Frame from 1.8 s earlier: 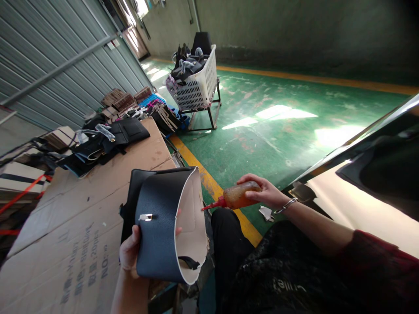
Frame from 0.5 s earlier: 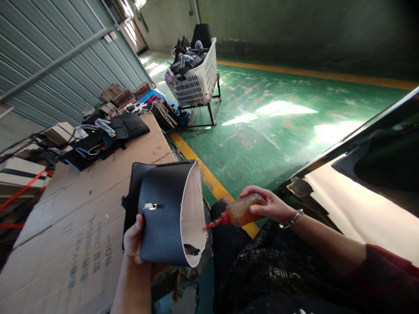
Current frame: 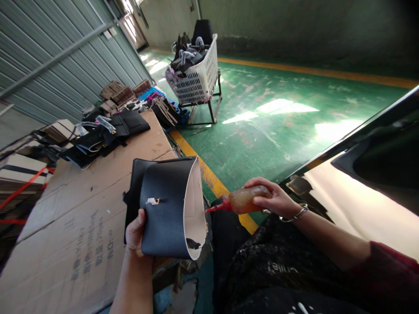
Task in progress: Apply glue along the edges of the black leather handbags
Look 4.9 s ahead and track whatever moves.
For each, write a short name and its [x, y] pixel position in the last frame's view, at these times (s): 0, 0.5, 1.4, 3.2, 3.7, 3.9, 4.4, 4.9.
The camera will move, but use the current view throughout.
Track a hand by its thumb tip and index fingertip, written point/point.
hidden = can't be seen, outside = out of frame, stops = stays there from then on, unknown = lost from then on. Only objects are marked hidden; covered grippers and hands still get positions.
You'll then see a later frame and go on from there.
black leather handbag: hidden [167, 206] [166, 208] hidden hidden hidden [139, 202] [139, 199]
glue squeeze bottle with red nozzle: [244, 201] [242, 213] [253, 225] [237, 177] [238, 184] [239, 185] [243, 187] [241, 188]
right hand: [252, 201]/[246, 189] [250, 212]/[243, 200] [262, 222]/[254, 210] [243, 175]/[241, 168] [244, 181]/[240, 173] [245, 182]/[242, 175] [248, 185]/[244, 177] [245, 187]/[243, 179]

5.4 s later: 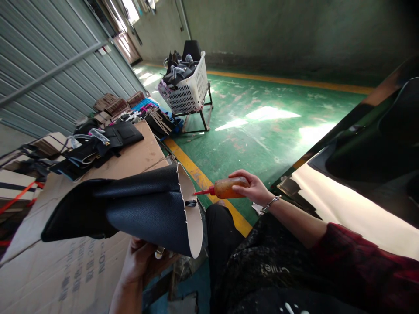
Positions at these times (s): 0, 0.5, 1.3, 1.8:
glue squeeze bottle with red nozzle: [227, 188] [232, 196] [230, 192] [234, 195]
right hand: [231, 188]/[231, 180] [236, 196]/[234, 187] [235, 192]/[234, 184] [238, 196]/[236, 187]

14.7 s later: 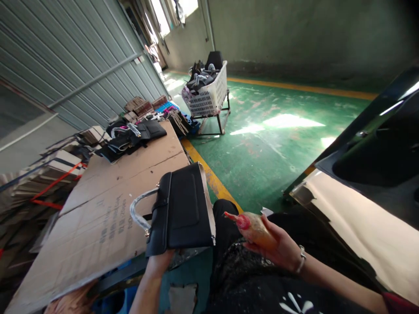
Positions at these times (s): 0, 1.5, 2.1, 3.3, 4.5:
black leather handbag: [181, 209] [175, 198] [176, 198] stops
glue squeeze bottle with red nozzle: [255, 231] [243, 203] [244, 213] [243, 211] [232, 234]
left hand: [179, 233]/[171, 224] [160, 222]/[157, 209] [161, 221]/[157, 208] [162, 220]/[157, 207] [168, 221]/[166, 213]
right hand: [261, 214]/[244, 219] [245, 203]/[245, 195] [247, 212]/[245, 203] [246, 210]/[244, 202] [245, 219]/[227, 217]

